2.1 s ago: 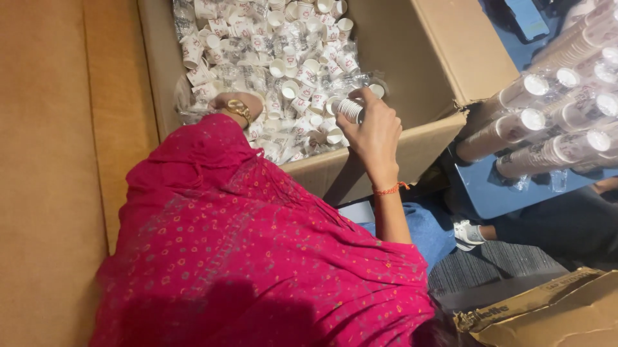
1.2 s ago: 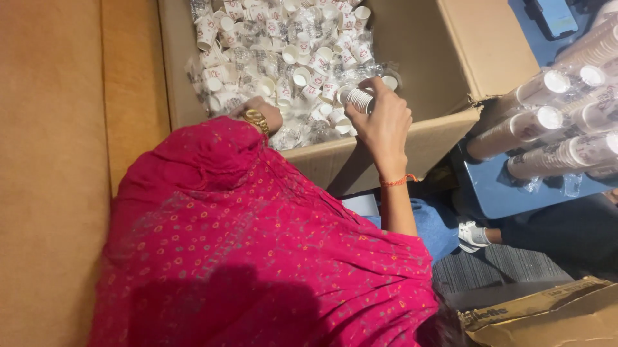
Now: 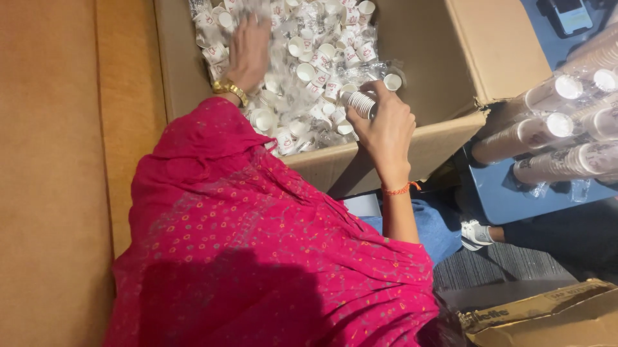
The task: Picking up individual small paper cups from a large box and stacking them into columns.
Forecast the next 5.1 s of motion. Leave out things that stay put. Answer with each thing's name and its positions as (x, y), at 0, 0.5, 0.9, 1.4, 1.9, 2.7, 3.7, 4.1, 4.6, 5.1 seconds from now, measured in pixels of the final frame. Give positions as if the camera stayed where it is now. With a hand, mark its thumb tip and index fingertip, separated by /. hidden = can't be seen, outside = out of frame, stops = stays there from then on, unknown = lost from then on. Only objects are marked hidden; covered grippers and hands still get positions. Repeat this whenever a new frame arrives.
stack of white paper cups: (360, 103) (362, 104) (361, 105) (372, 112) (367, 120) (373, 125) (377, 130) stops
crumpled clear plastic wrappers: (253, 19) (265, 40) (287, 29) outside outside outside outside outside outside outside
left hand: (250, 45)/(260, 34) (301, 119)/(299, 91) (278, 58)/(281, 58) (263, 65)/(254, 35) (244, 58)/(246, 48) outside outside outside (284, 84)/(289, 56) (312, 162)/(317, 147)
right hand: (350, 107)/(367, 88) (353, 108)/(369, 89) (352, 110)/(368, 91) (360, 116)/(378, 98) (358, 124)/(376, 106) (361, 130)/(380, 113) (366, 134)/(383, 114) stops

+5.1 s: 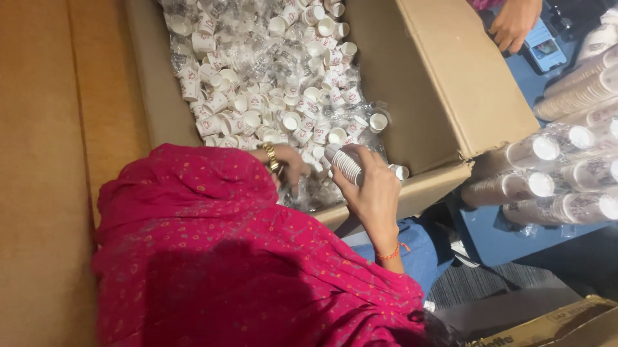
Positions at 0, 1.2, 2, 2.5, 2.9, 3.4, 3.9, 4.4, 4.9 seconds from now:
crumpled clear plastic wrappers: (237, 29) (237, 29) (237, 29) (237, 29) (237, 29) (237, 29) outside (243, 13) (243, 13)
left hand: (294, 190)/(299, 174) (336, 108)/(339, 73) (346, 111)/(347, 107) (308, 76)/(305, 77) (298, 97)/(283, 73) (320, 100)/(319, 79) outside (319, 39)/outside (367, 164)/(376, 114)

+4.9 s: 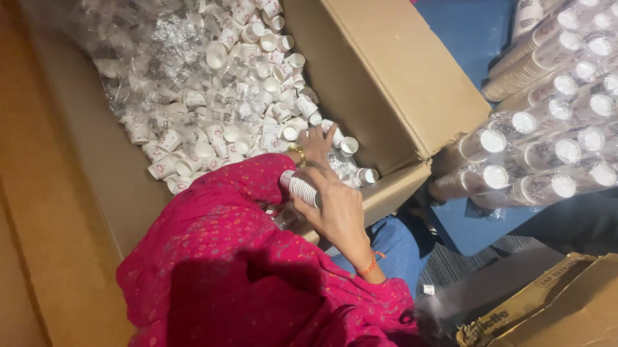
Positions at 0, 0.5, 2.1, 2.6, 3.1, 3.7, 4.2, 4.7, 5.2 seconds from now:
stack of white paper cups: (302, 189) (305, 192) (309, 197) (304, 187) (308, 183) (302, 185) (322, 162) (321, 147) (316, 161)
crumpled clear plastic wrappers: (154, 53) (154, 53) (154, 53) (154, 53) hidden hidden hidden hidden (82, 94)
left hand: (333, 172)/(330, 119) (254, 77)/(252, 56) unknown
right hand: (294, 200)/(299, 176) (295, 200)/(301, 175) (298, 203)/(306, 179) (294, 195)/(302, 171) (297, 192)/(306, 166) (295, 195)/(298, 170) (319, 171)/(322, 147) (314, 153)/(323, 134) (303, 168)/(316, 147)

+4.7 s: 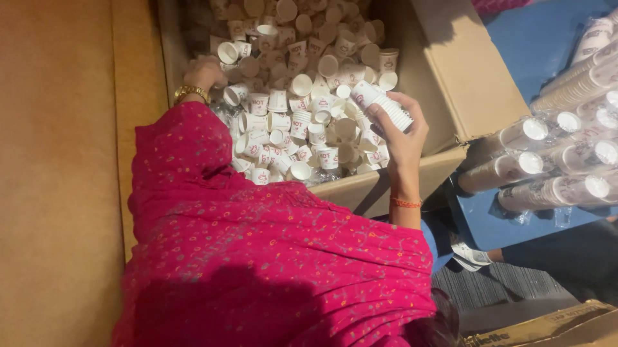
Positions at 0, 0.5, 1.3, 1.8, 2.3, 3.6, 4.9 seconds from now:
stack of white paper cups: (382, 106) (375, 117) (371, 117) (389, 109) (390, 109) (378, 116) (385, 121)
crumpled clear plastic wrappers: hidden (203, 14) (204, 31) (204, 31) (201, 14) outside outside
left hand: (222, 79)/(215, 68) (222, 35)/(219, 32) (358, 89)/(351, 103) (352, 50)/(354, 56) (218, 48)/(230, 38) (155, 7)/(146, 3) (303, 82)/(305, 76)
right hand: (376, 110)/(387, 96) (363, 119)/(378, 106) (359, 120)/(376, 105) (390, 115)/(397, 99) (393, 114)/(399, 99) (373, 122)/(385, 106) (376, 126)/(388, 111)

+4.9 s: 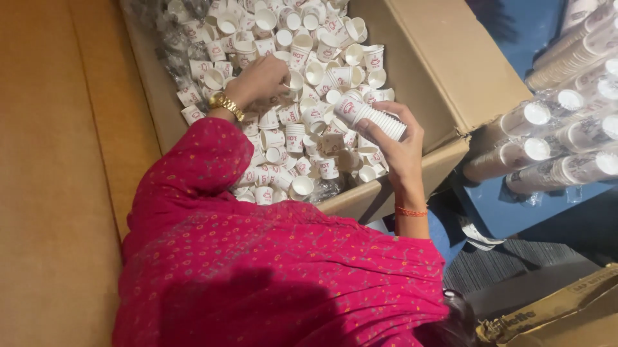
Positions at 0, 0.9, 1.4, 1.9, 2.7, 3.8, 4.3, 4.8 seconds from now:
stack of white paper cups: (372, 119) (371, 129) (369, 137) (367, 134) (369, 137) (377, 131) (376, 131) (370, 132)
small white paper cup: (292, 80) (338, 85) hidden hidden hidden hidden hidden hidden
small white paper cup: hidden hidden (321, 86) (317, 103) (349, 119) hidden hidden hidden
left hand: (284, 89)/(285, 83) (334, 94)/(323, 94) (332, 86)/(312, 85) (321, 114)/(313, 97) (336, 130)/(370, 96) (346, 128)/(376, 105) (347, 125)/(377, 98) (355, 114)/(372, 93)
right hand: (364, 125)/(373, 108) (358, 132)/(373, 118) (357, 138)/(370, 123) (355, 139)/(370, 124) (356, 140)/(373, 124) (361, 129)/(376, 116) (362, 134)/(374, 119) (355, 136)/(369, 118)

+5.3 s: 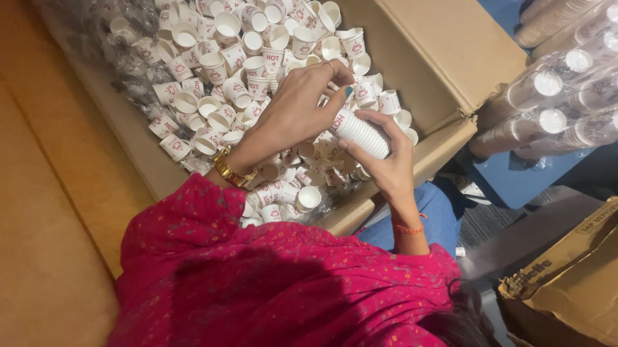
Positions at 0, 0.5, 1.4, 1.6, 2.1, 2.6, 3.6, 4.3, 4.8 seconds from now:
stack of white paper cups: (360, 134) (371, 115) (361, 119) (356, 125) (349, 136) (359, 117) (349, 120) (369, 133) (360, 110)
bunch of plastic-wrapped cup columns: (560, 106) (560, 106) (560, 106) (560, 106) (560, 106) (560, 106) (560, 106) (560, 106) (584, 116)
small white paper cup: hidden (321, 114) (320, 97) (332, 109) hidden hidden hidden hidden hidden
small white paper cup: hidden hidden hidden hidden hidden (312, 77) (320, 98) hidden hidden
left hand: (343, 85)/(346, 75) (315, 133)/(319, 116) (319, 105)/(326, 92) (321, 116)/(326, 78) (327, 126)/(357, 84) (309, 66)/(310, 61) (307, 107)/(324, 75) (353, 159)/(379, 114) (344, 127)/(366, 83)
right hand: (345, 143)/(359, 114) (362, 128)/(381, 104) (354, 131)/(372, 106) (349, 136)/(364, 111) (343, 148)/(352, 119) (357, 133)/(372, 107) (351, 134)/(368, 111) (366, 139)/(386, 105) (495, 136)/(598, 183)

